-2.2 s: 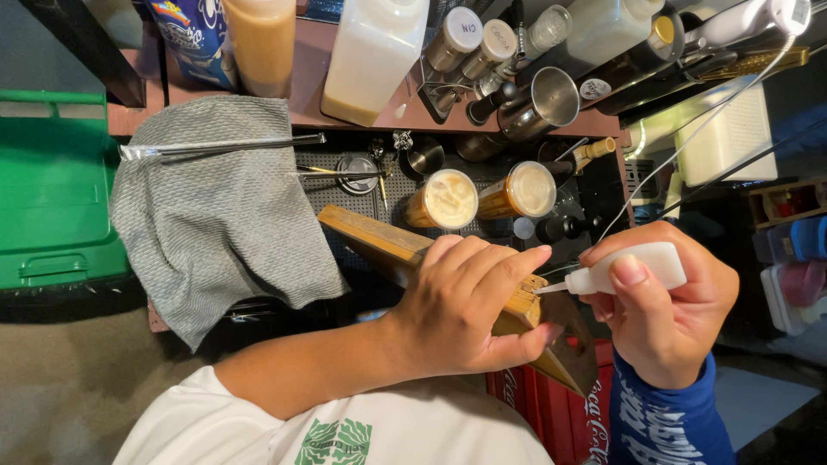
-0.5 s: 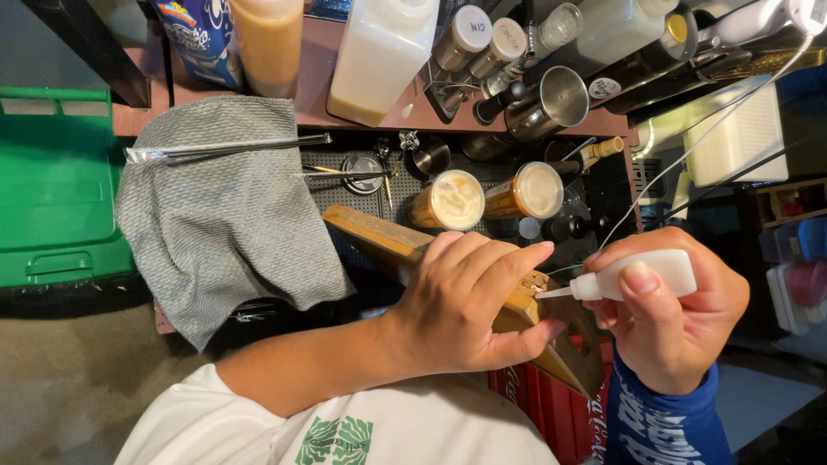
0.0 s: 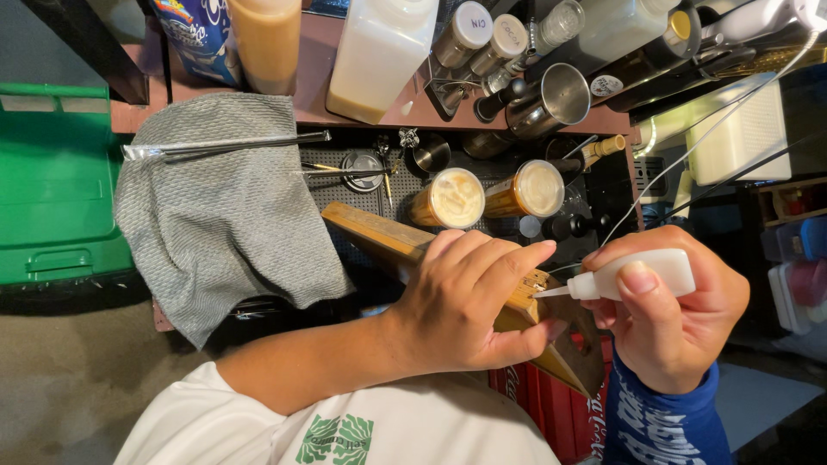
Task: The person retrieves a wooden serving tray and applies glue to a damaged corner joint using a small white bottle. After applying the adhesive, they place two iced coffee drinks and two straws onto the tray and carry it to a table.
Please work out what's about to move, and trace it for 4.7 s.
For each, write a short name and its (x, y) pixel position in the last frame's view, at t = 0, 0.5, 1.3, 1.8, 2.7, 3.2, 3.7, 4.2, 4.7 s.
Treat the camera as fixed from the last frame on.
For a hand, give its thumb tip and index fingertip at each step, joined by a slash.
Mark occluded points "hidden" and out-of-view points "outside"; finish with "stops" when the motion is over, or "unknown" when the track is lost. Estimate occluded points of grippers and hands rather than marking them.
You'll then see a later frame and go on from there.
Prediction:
wooden serving tray: (498, 294) (497, 294) (498, 293) (498, 293) (500, 276) (473, 270) (457, 272) (469, 279) (486, 283)
small white glue bottle: (637, 276) (636, 279) (634, 260) (643, 264) (628, 291) (586, 248) (584, 234) (605, 265) (607, 279)
small white glue cap: (407, 107) (407, 107) (407, 107) (407, 107) (407, 107) (407, 107) (407, 107) (407, 107) (413, 123)
left hand: (552, 331)/(544, 244) (551, 332)/(546, 241) (556, 331)/(545, 245) (554, 328)/(541, 243) (521, 282)/(507, 210) (479, 266)/(448, 130) (267, 148)/(263, 133) (391, 137)/(386, 127) (418, 108)/(420, 104)
right hand: (640, 263)/(608, 269) (638, 268)/(605, 270) (637, 248)/(603, 256) (649, 251)/(613, 258) (631, 293)/(620, 266) (588, 257)/(581, 229) (585, 242)/(579, 215) (610, 272)/(596, 252) (613, 287)/(601, 260)

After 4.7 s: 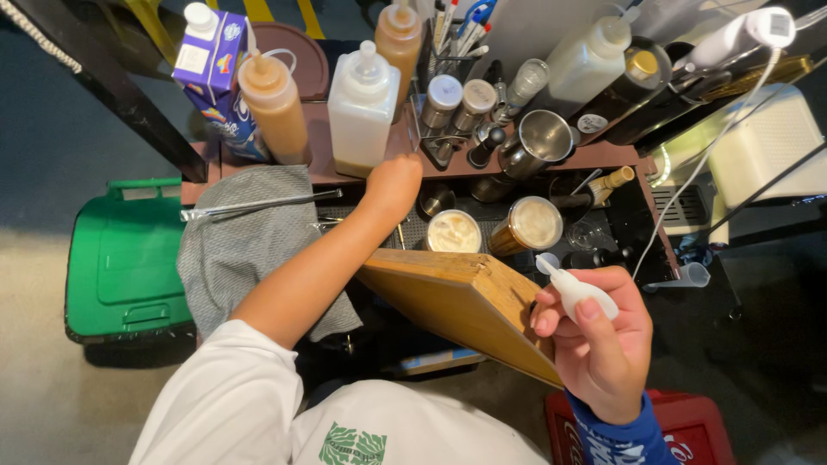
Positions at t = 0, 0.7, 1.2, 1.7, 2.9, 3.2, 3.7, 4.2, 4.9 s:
wooden serving tray: (465, 307) (455, 313) (458, 332) (467, 323) (463, 315) (468, 318) stops
small white glue bottle: (581, 296) (590, 321) (632, 389) (643, 364) (560, 290) (555, 288) (550, 284) (555, 280) (561, 282)
small white glue cap: (400, 175) (409, 191) hidden hidden (516, 242) (524, 261) (537, 261) (548, 261) (575, 284)
left hand: (412, 163)/(414, 159) (407, 180)/(402, 179) (384, 239)/(386, 234) (421, 234)/(441, 233) (504, 243)/(505, 230) (512, 259)/(512, 248) (527, 261)/(520, 254) (532, 267)/(533, 241) (543, 288)/(550, 269)
right hand: (587, 303)/(574, 278) (599, 330)/(584, 313) (642, 401)/(625, 368) (661, 378)/(640, 347) (566, 296)/(556, 273) (559, 295)/(551, 270) (550, 290)/(547, 266) (554, 289)/(552, 266) (562, 291)/(555, 268)

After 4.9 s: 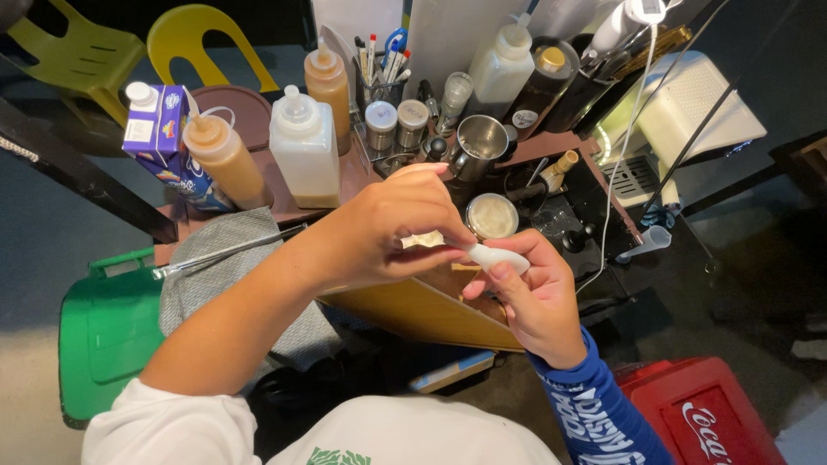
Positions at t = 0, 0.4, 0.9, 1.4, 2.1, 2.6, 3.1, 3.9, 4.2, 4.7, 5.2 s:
small white glue bottle: (499, 260) (503, 257) (507, 252) (506, 249) (503, 250) (504, 255) (506, 254) (505, 256) (505, 253) (417, 84) hidden
left hand: (459, 263)/(461, 244) (469, 252)/(444, 247) (473, 240)/(451, 240) (465, 252)/(470, 227) (463, 241)/(436, 241) (484, 240)/(447, 248) (485, 242)/(455, 246) (475, 250)/(451, 243) (473, 255)/(460, 244) (412, 90)/(400, 77) (379, 37)/(386, 29)
right hand: (500, 267)/(492, 249) (503, 263)/(495, 245) (508, 258)/(500, 240) (510, 254)/(498, 238) (504, 256)/(494, 239) (504, 261)/(497, 243) (507, 259)/(499, 241) (503, 261)/(489, 245) (505, 260)/(487, 244) (496, 270)/(490, 224) (506, 274)/(498, 233)

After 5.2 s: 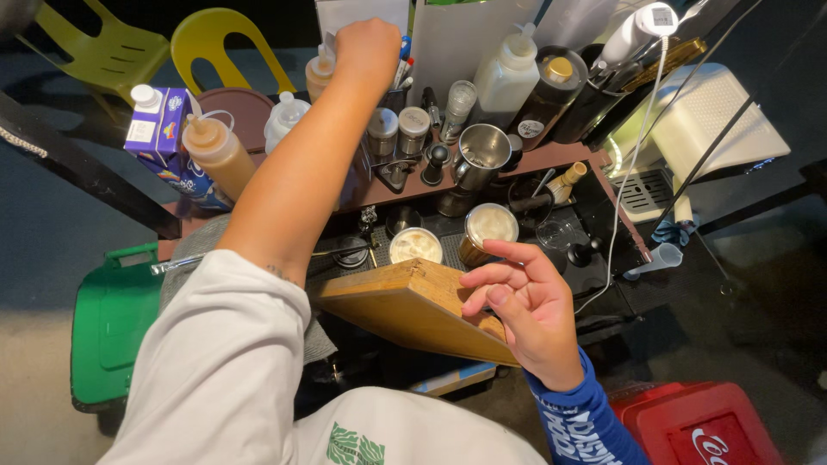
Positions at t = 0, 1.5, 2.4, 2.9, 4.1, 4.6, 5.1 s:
wooden serving tray: (416, 310) (404, 333) (455, 312) (479, 307) outside outside outside
left hand: (384, 45)/(391, 37) (431, 370)/(439, 315) (335, 271)/(355, 234) (367, 195)/(409, 178) outside/(826, 464) (732, 431)/(747, 408) (668, 376)/(667, 357)
right hand: (496, 290)/(491, 247) (475, 379)/(482, 341) (529, 417)/(547, 373) (604, 428)/(597, 380) outside outside outside

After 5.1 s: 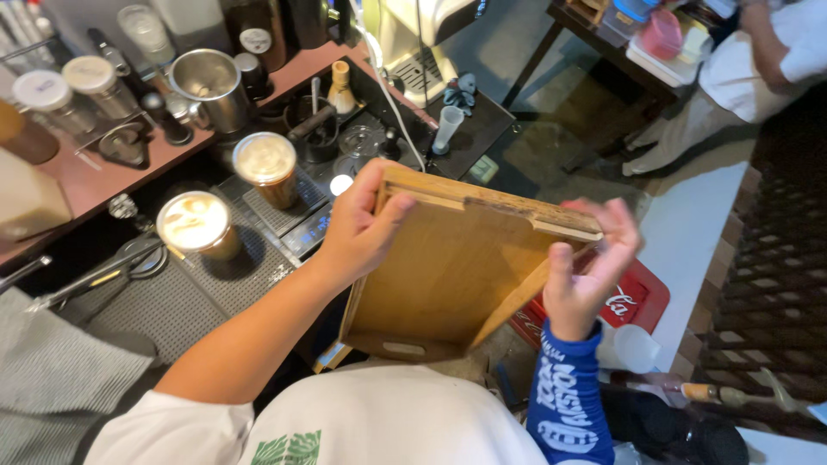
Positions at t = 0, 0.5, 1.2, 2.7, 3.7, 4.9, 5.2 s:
wooden serving tray: (459, 271) (430, 265) (445, 214) (390, 162) (388, 203) (110, 430) (187, 373)
iced coffee cup with swirled foam: (200, 226) (200, 226) (200, 226) (200, 226) (200, 226) (181, 211) (118, 143)
left hand: (413, 197)/(414, 184) (422, 212)/(419, 193) (367, 228)/(362, 210) (180, 217)/(227, 159) (285, 286)/(273, 238) outside outside/(101, 461)
right hand: (559, 243)/(593, 209) (505, 226)/(520, 202) (536, 151)/(542, 131) (447, 168)/(432, 163) (445, 256)/(426, 230) (205, 226)/(148, 176) (172, 159)/(69, 102)

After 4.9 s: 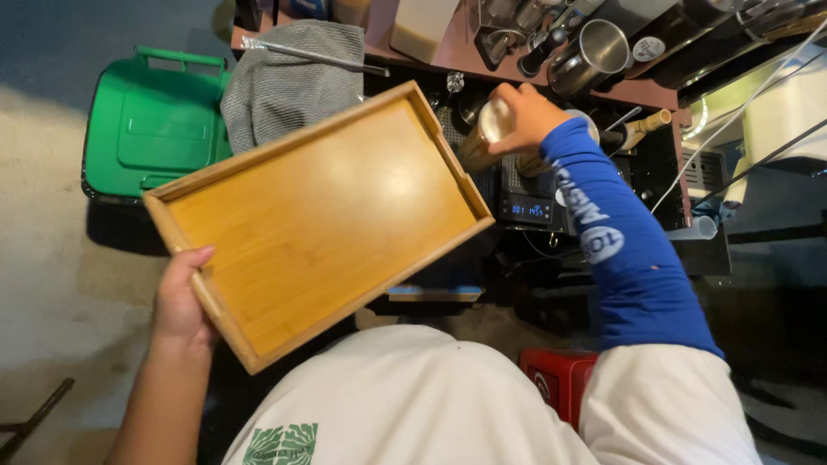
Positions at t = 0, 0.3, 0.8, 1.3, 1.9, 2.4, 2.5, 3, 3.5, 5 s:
wooden serving tray: (323, 222) (389, 234) (436, 224) (420, 252) (412, 263) (411, 246) (405, 247) (406, 237) (395, 241) (400, 238)
iced coffee cup with swirled foam: (488, 132) (566, 72) (501, 165) (451, 174) (430, 199) (440, 182) (439, 179) (434, 171) (433, 187) (428, 190)
iced coffee cup with smooth foam: (569, 136) (569, 136) (569, 136) (569, 136) (541, 139) (553, 236) (513, 268) (392, 253) (381, 260) (384, 250)
left hand: (205, 251)/(226, 229) (291, 256)/(301, 235) (367, 264)/(367, 236) (365, 306)/(357, 275) (369, 312)/(363, 282) (373, 288)/(358, 264) (371, 281)/(363, 257) (360, 270)/(353, 248) (350, 276)/(335, 251) (347, 276)/(341, 255)
right hand: (488, 154)/(491, 90) (573, 109)/(568, 22) (521, 190)/(473, 119) (544, 129)/(530, 52) (538, 150)/(533, 95) (567, 250)/(522, 191) (534, 279)/(484, 226) (412, 270)/(364, 229) (398, 284)/(346, 234) (367, 101)/(363, 91)

